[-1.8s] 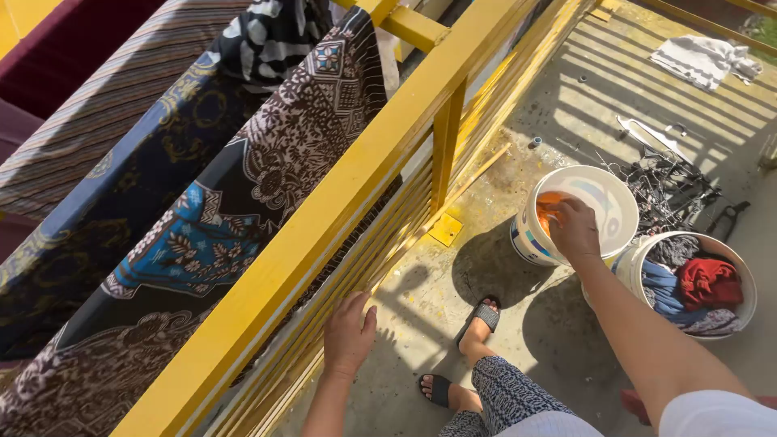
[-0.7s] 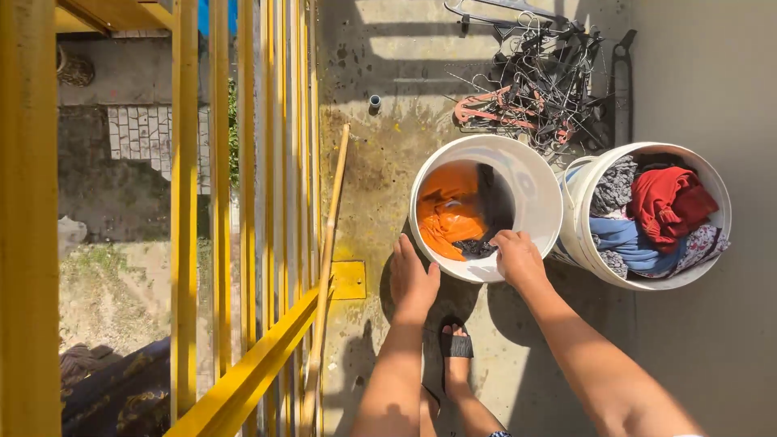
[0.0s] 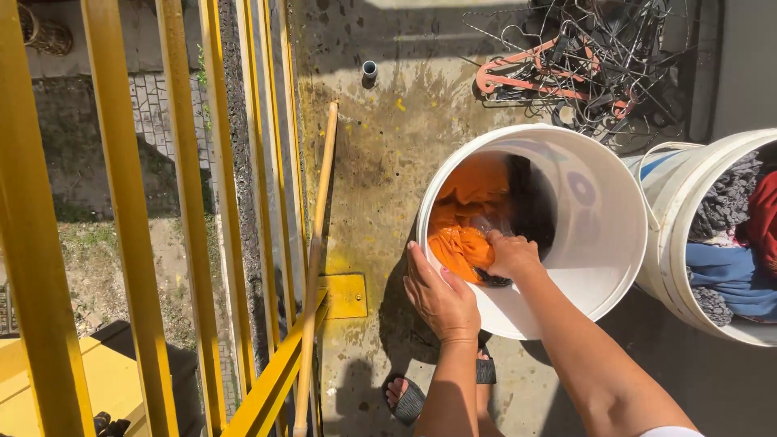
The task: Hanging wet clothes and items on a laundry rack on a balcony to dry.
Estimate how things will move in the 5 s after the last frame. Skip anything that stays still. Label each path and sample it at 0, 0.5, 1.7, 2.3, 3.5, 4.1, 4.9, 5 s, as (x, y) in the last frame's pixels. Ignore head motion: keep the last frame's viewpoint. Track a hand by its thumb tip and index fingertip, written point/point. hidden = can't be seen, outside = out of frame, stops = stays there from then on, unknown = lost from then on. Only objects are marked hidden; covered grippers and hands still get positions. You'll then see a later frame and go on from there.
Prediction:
orange garment with white sleeves: (467, 225) (534, 294) (570, 368) outside outside outside outside outside
white bucket with water: (532, 231) (544, 249) (543, 275) stops
left hand: (443, 270)/(413, 242) (474, 308)/(420, 255) (595, 339)/(605, 302) (481, 271)/(526, 278) outside outside outside outside
right hand: (491, 270)/(491, 241) (595, 335)/(605, 299) outside/(679, 313) outside (709, 301)/(655, 342) (645, 351)/(611, 360) outside outside

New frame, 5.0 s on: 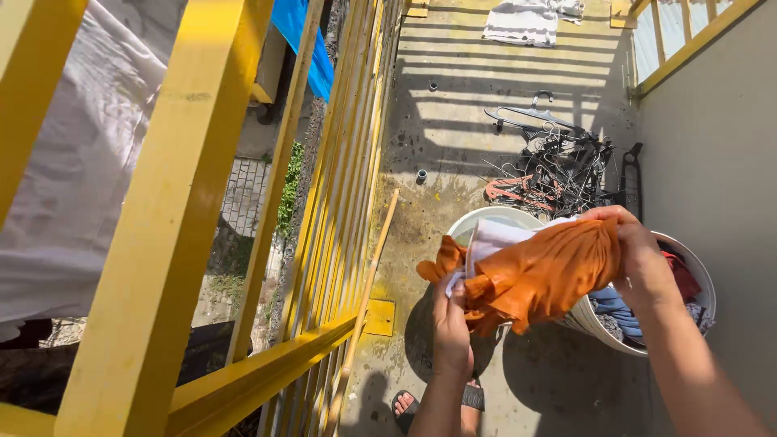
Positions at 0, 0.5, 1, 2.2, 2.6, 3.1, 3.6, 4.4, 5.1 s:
orange garment with white sleeves: (528, 273) (574, 371) outside outside outside outside outside outside hidden
left hand: (458, 289)/(463, 272) (436, 386)/(441, 357) outside outside unknown
right hand: (609, 230)/(590, 220) (739, 360)/(695, 332) outside unknown

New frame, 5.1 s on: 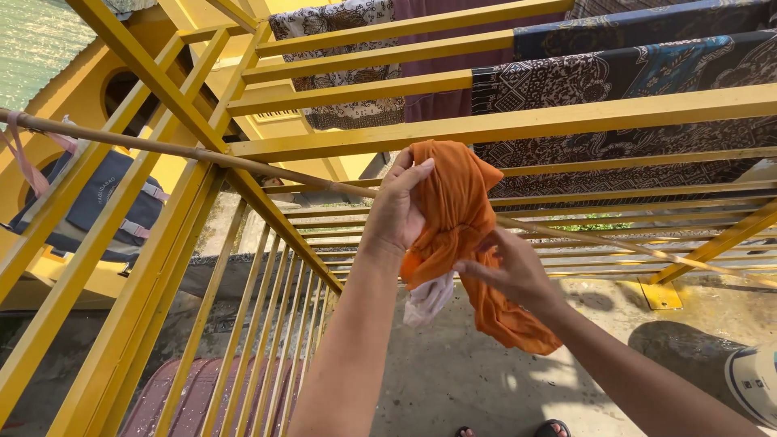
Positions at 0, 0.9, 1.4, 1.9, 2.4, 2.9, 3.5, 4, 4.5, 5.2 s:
orange garment with white sleeves: (455, 231) (504, 247) (452, 281) (410, 264) (471, 265) (458, 293) (506, 289) (468, 287) (473, 268) (473, 246)
left hand: (434, 164)/(432, 150) (371, 208)/(372, 198) (439, 215)/(443, 207) (355, 180)/(367, 166) (450, 280)/(431, 237) (443, 209)/(458, 227) (458, 269)/(459, 257) (472, 219)/(473, 208) (427, 219)/(447, 204) (376, 147)/(393, 117)
right hand: (453, 264)/(470, 246) (611, 188)/(600, 178) (533, 261)/(522, 242) (490, 291)/(486, 290) (495, 216)/(486, 181) (461, 274)/(475, 244) (549, 212)/(553, 189) (488, 290)/(487, 263) (513, 247)/(526, 234) (465, 167)/(457, 111)

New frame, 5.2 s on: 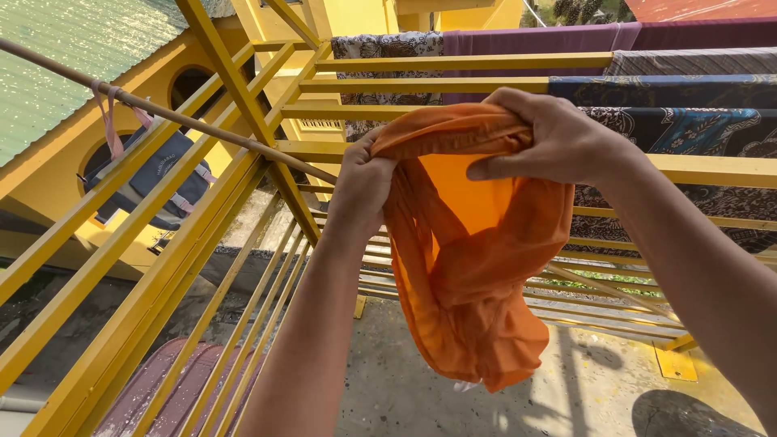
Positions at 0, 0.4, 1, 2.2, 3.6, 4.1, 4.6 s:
orange garment with white sleeves: (474, 249) (440, 260) (472, 287) (482, 318) (498, 317) (505, 336) (480, 301)
left hand: (397, 149)/(416, 125) (422, 207)/(416, 173) (468, 213)/(470, 216) (491, 289)/(468, 266) (484, 302)/(483, 271) (523, 275)/(520, 266) (498, 246)/(499, 241)
right hand: (475, 175)/(473, 127) (466, 219)/(458, 194) (502, 270)/(500, 191) (463, 237)/(463, 252) (491, 258)/(476, 253) (542, 301)/(553, 252) (458, 324)/(462, 321)

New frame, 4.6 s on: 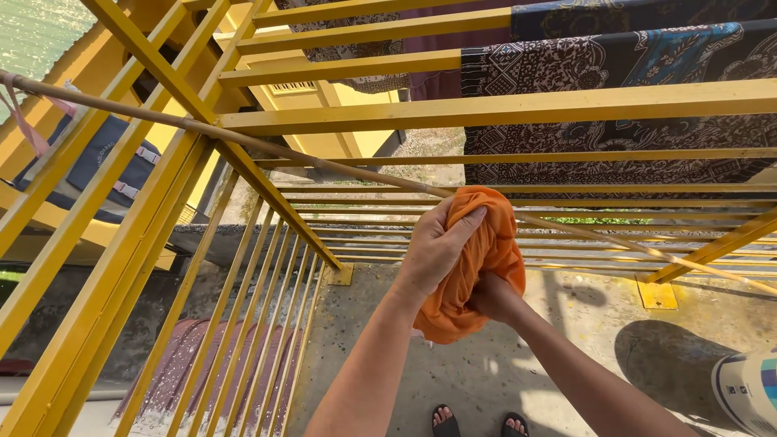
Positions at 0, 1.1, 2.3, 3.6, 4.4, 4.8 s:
orange garment with white sleeves: (474, 265) (492, 269) (457, 272) (424, 281) (431, 290) (429, 263)
left hand: (484, 209)/(487, 203) (459, 311)/(437, 299) (408, 230)/(399, 231) (381, 192)/(373, 208) (440, 240)/(419, 212) (394, 177)/(403, 182)
right hand: (455, 287)/(459, 284) (511, 197)/(528, 213) (505, 178)/(496, 195) (465, 223)/(458, 209) (474, 192)/(446, 182) (434, 184)/(435, 158)

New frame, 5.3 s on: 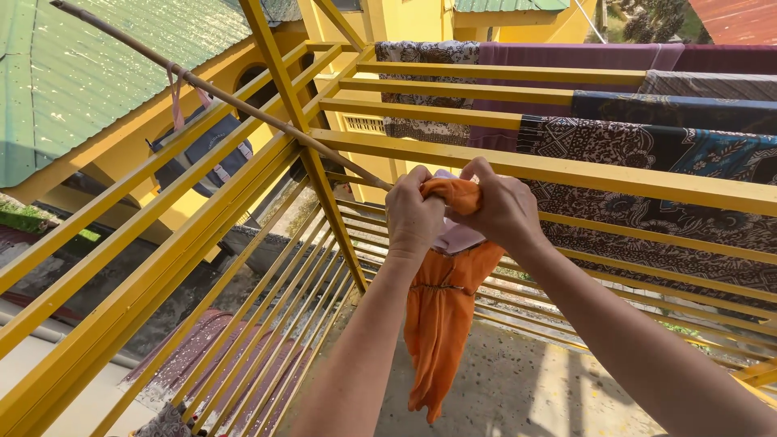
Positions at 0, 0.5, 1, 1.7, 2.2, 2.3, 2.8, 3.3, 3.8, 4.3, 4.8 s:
orange garment with white sleeves: (444, 285) (450, 277) (456, 280) (454, 280) (455, 274) (459, 273) (463, 274) (446, 272) (436, 264) (434, 262) (445, 281)
left hand: (436, 190)/(437, 192) (430, 187)/(439, 185) (432, 192)/(440, 194) (428, 180)/(432, 185) (430, 190)/(437, 190) (442, 184)/(446, 182) (442, 173)/(442, 171) (445, 163)/(437, 156) (411, 158)/(414, 151) (424, 160)/(415, 153) (468, 171)/(454, 162)
right hand: (445, 216)/(463, 181) (454, 186)/(460, 169) (463, 188)/(455, 170) (465, 195)/(457, 173) (466, 187)/(462, 150) (473, 186)/(468, 150) (470, 198)/(473, 186) (468, 211)/(458, 205) (487, 136)/(479, 131) (526, 92)/(537, 75) (482, 145)/(502, 132)

